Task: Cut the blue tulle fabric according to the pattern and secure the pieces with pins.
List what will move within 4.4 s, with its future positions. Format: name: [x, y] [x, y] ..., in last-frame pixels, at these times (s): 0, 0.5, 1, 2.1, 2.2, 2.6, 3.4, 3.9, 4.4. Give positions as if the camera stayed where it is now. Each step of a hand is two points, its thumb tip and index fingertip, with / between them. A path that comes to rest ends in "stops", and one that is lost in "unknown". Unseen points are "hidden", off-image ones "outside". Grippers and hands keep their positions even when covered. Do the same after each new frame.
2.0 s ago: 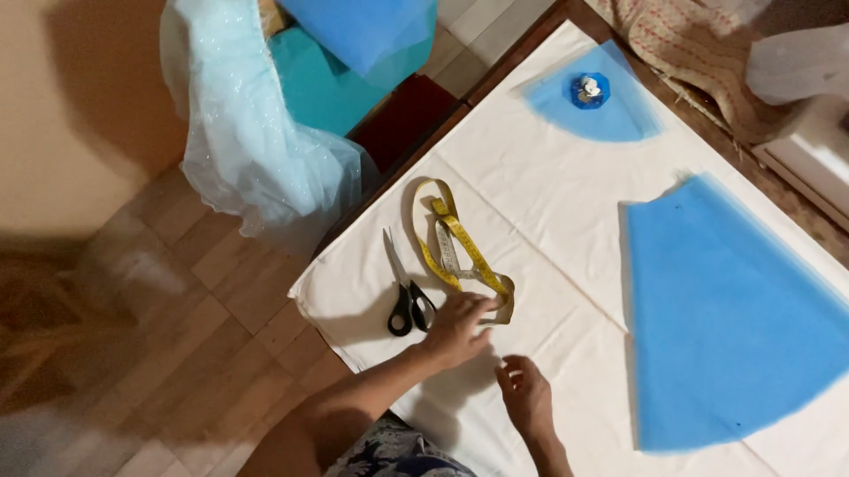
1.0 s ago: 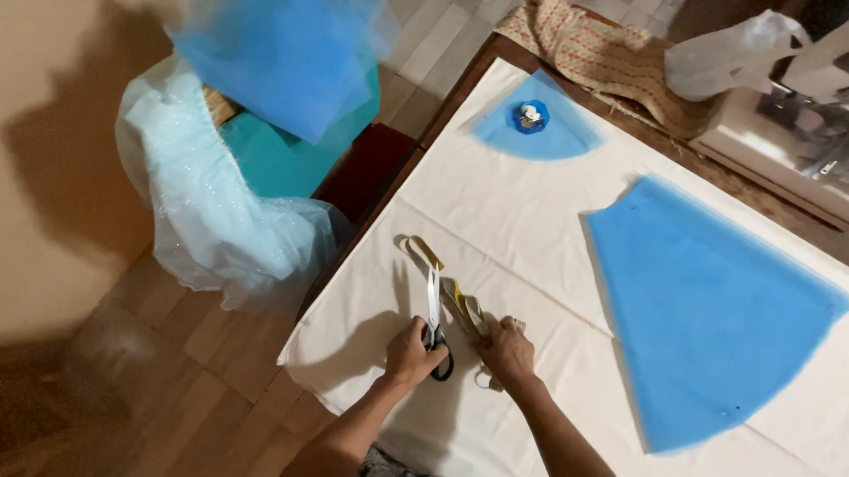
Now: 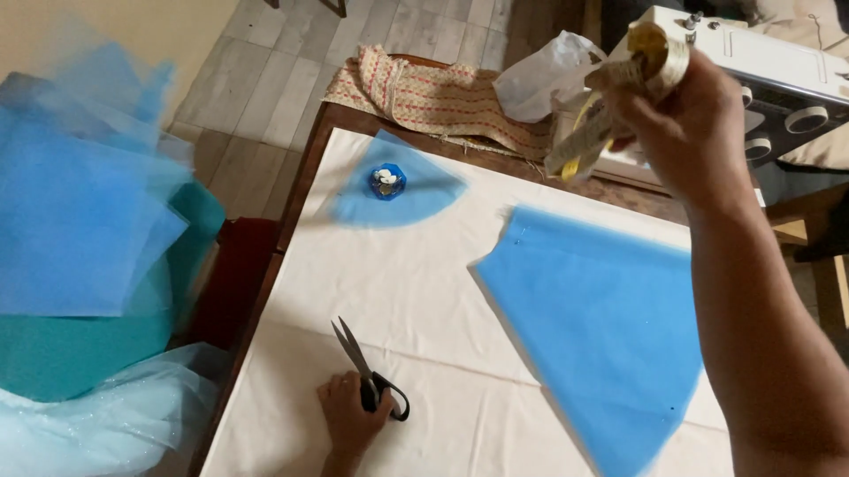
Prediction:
black-handled scissors: [367, 376] [366, 376] [368, 372] [525, 183] [525, 180] [534, 176] [518, 174] stops
yellow measuring tape: [626, 86] [536, 120] [521, 154] stops
large bright blue tulle panel: [601, 326] [601, 326] [601, 326] [601, 326] [601, 326] [601, 326] [604, 307] [588, 337] [528, 377]
left hand: [389, 392]/[365, 390] [386, 393]/[362, 391] [388, 387]/[362, 385] [508, 187]/[512, 182] [508, 174]/[511, 175] [536, 187]/[523, 184] [511, 255]/[497, 248] [471, 319]/[452, 304] [411, 438]/[394, 436]
right hand: [612, 95]/[623, 82] [560, 107]/[564, 99] [466, 406]/[467, 388] [484, 404]/[489, 397] [484, 402]/[490, 395] [475, 415]/[484, 398] [469, 441]/[469, 415] [527, 440]/[516, 423] outside

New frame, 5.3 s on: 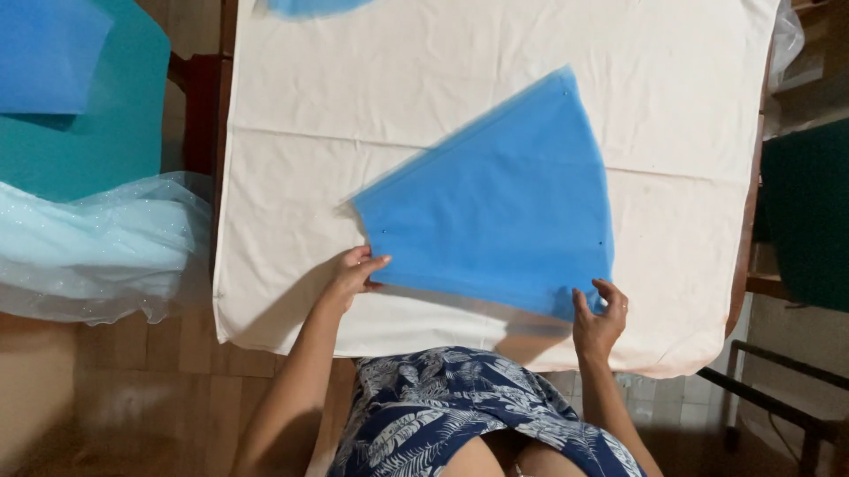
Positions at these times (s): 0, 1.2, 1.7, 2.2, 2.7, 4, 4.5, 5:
large bright blue tulle panel: [507, 212] [521, 215] [528, 211] [500, 209] [492, 205] [502, 223] stops
left hand: [388, 259]/[378, 250] [406, 238]/[399, 228] [427, 249]/[416, 224] [382, 229]/[367, 224] [495, 267]/[495, 240] [548, 137]/[552, 128] [570, 112]/[567, 115] [584, 118]/[581, 109]
right hand: [578, 293]/[598, 284] [427, 250]/[429, 239] [427, 260]/[432, 256] [483, 273]/[489, 268] [600, 247]/[612, 246] [580, 108]/[595, 106] [584, 119]/[599, 121] [585, 121]/[600, 125]

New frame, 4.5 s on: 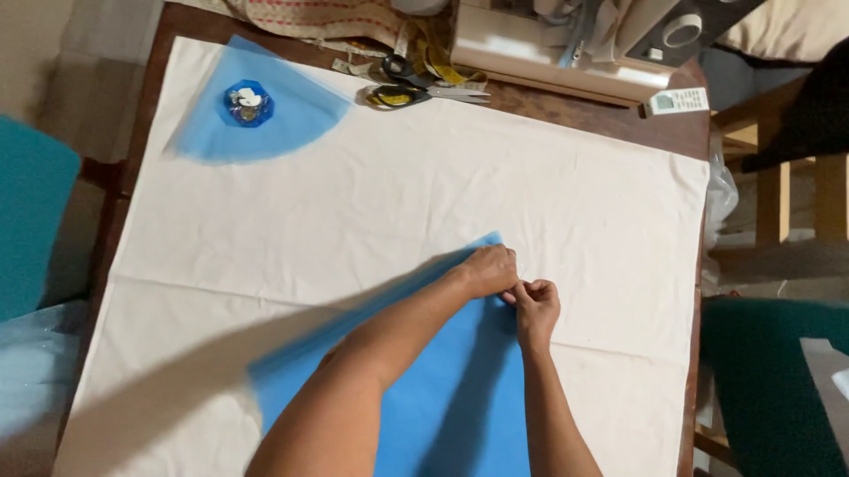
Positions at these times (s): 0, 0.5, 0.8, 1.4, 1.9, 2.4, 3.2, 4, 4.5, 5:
sheer pale blue tulle panel: hidden hidden hidden hidden hidden hidden [425, 440] [429, 452] [418, 455] outside
left hand: [507, 268]/[504, 269] [519, 282]/[516, 271] [450, 238]/[452, 227] [255, 191]/[255, 196] [237, 210]/[245, 211] [234, 382]/[239, 360] outside outside outside outside
right hand: [518, 282]/[534, 286] [521, 280]/[537, 286] [508, 265]/[526, 268] [283, 197]/[285, 190] [424, 328]/[418, 322] [511, 449]/[517, 438] [354, 473]/[372, 451] outside outside outside

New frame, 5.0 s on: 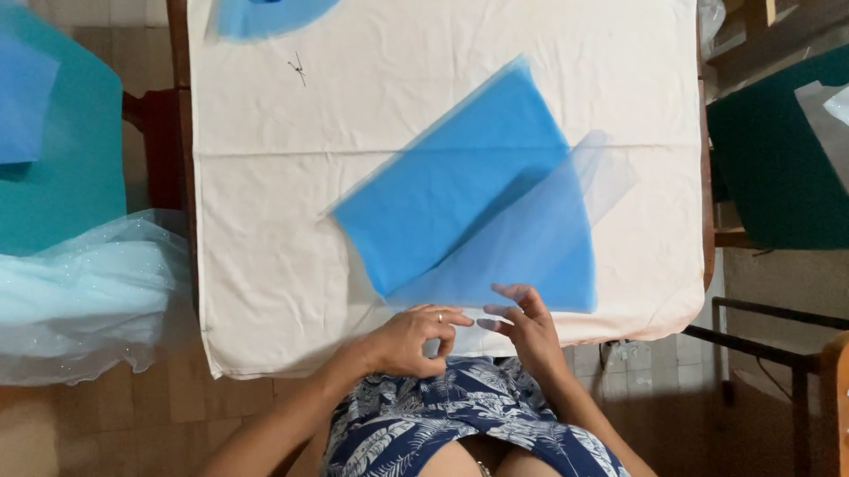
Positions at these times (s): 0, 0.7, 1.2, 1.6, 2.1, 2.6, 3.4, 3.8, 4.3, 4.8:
large bright blue tulle panel: [472, 196] [472, 196] [478, 201] [485, 192] [485, 196] [490, 194] [366, 61] [370, 163] [361, 161] [348, 151]
sheer pale blue tulle panel: [524, 245] [516, 277] [499, 301] [552, 325] [560, 349] [572, 344] [650, 154] [577, 179] [565, 187] [515, 179]
left hand: [440, 360]/[438, 359] [421, 321]/[421, 318] [358, 206]/[349, 201] [367, 199]/[351, 199] [361, 152]/[364, 172] [400, 194]/[386, 189] [377, 211]/[365, 214] [384, 278]/[350, 278] [480, 243]/[456, 225] [345, 207]/[345, 202]
right hand: [502, 308]/[505, 292] [525, 321]/[524, 327] [522, 378]/[529, 378] [601, 408]/[610, 401] [600, 446]/[606, 435] [631, 428]/[639, 423] [719, 248]/[724, 240] [631, 240]/[615, 249] [584, 261]/[588, 263] [589, 261]/[592, 263]

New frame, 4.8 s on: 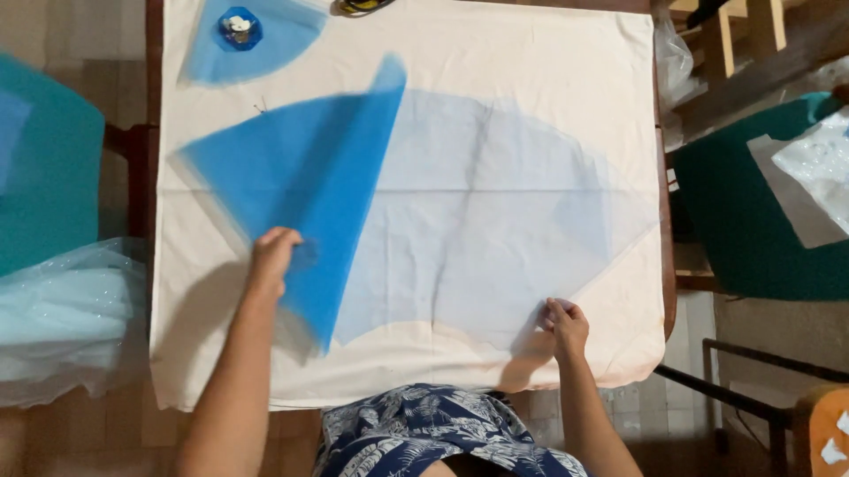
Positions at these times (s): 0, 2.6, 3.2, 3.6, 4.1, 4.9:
sheer pale blue tulle panel: [471, 219] [407, 206] [407, 206] [410, 207] [427, 203] [402, 235]
right hand: [550, 301]/[554, 303] [580, 281]/[607, 290] [609, 182]/[621, 165] [598, 193]/[605, 193] [597, 243]/[604, 249] [507, 398]/[520, 407]

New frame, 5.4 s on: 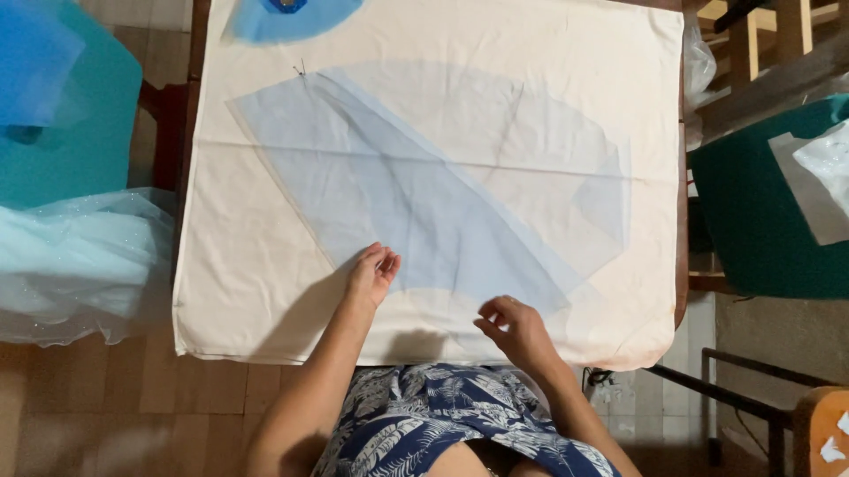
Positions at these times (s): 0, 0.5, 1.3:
left hand: [385, 249]/[378, 244] [405, 275]/[401, 270] [425, 280]/[423, 275]
right hand: [478, 326]/[481, 315] [429, 297]/[430, 283] [436, 281]/[449, 273]

